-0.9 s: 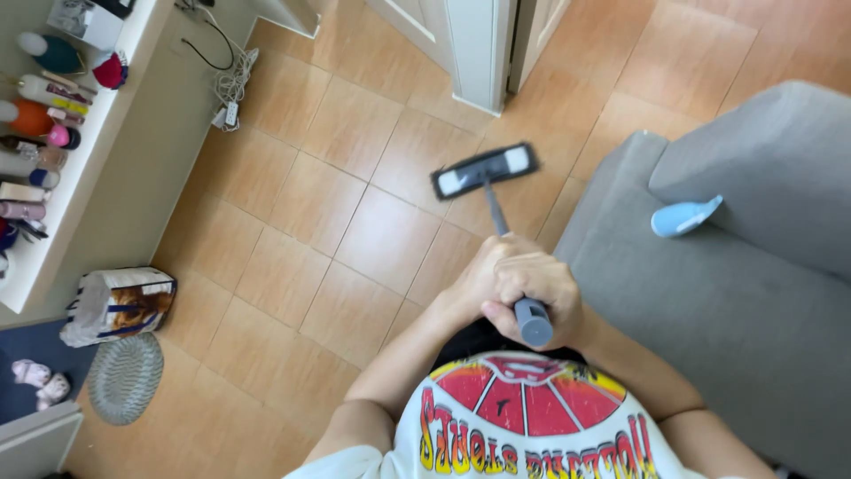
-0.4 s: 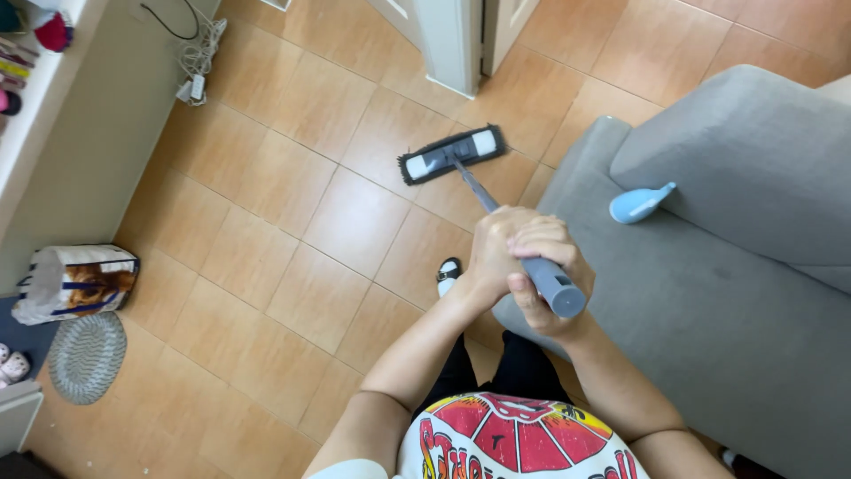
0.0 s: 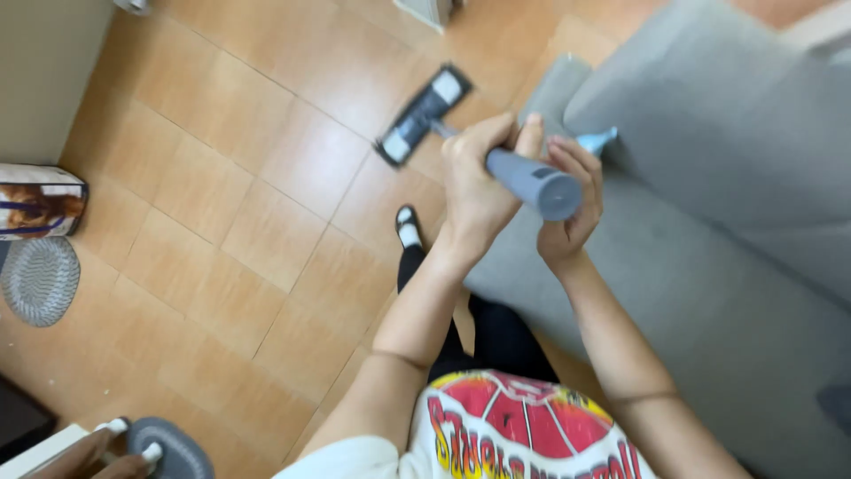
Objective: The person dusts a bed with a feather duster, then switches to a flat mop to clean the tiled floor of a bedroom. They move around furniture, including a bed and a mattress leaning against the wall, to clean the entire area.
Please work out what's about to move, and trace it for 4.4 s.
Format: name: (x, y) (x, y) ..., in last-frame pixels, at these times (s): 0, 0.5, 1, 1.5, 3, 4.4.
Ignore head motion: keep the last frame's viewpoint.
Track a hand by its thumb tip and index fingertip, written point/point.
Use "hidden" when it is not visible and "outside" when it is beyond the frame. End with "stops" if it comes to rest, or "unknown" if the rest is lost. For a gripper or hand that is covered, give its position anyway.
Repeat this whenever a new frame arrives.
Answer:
flat mop with grey handle: (449, 134) (450, 180) (466, 200) (491, 241) outside outside
light blue spray bottle: (590, 144) (584, 198) (577, 207) (511, 231) outside outside
left hand: (541, 125)/(515, 162) (537, 158)/(511, 206) (571, 186)/(537, 229) (633, 269)/(586, 285) outside outside
right hand: (546, 201)/(562, 157) (578, 192)/(611, 179) (596, 202)/(598, 193) (498, 231)/(521, 208) outside outside

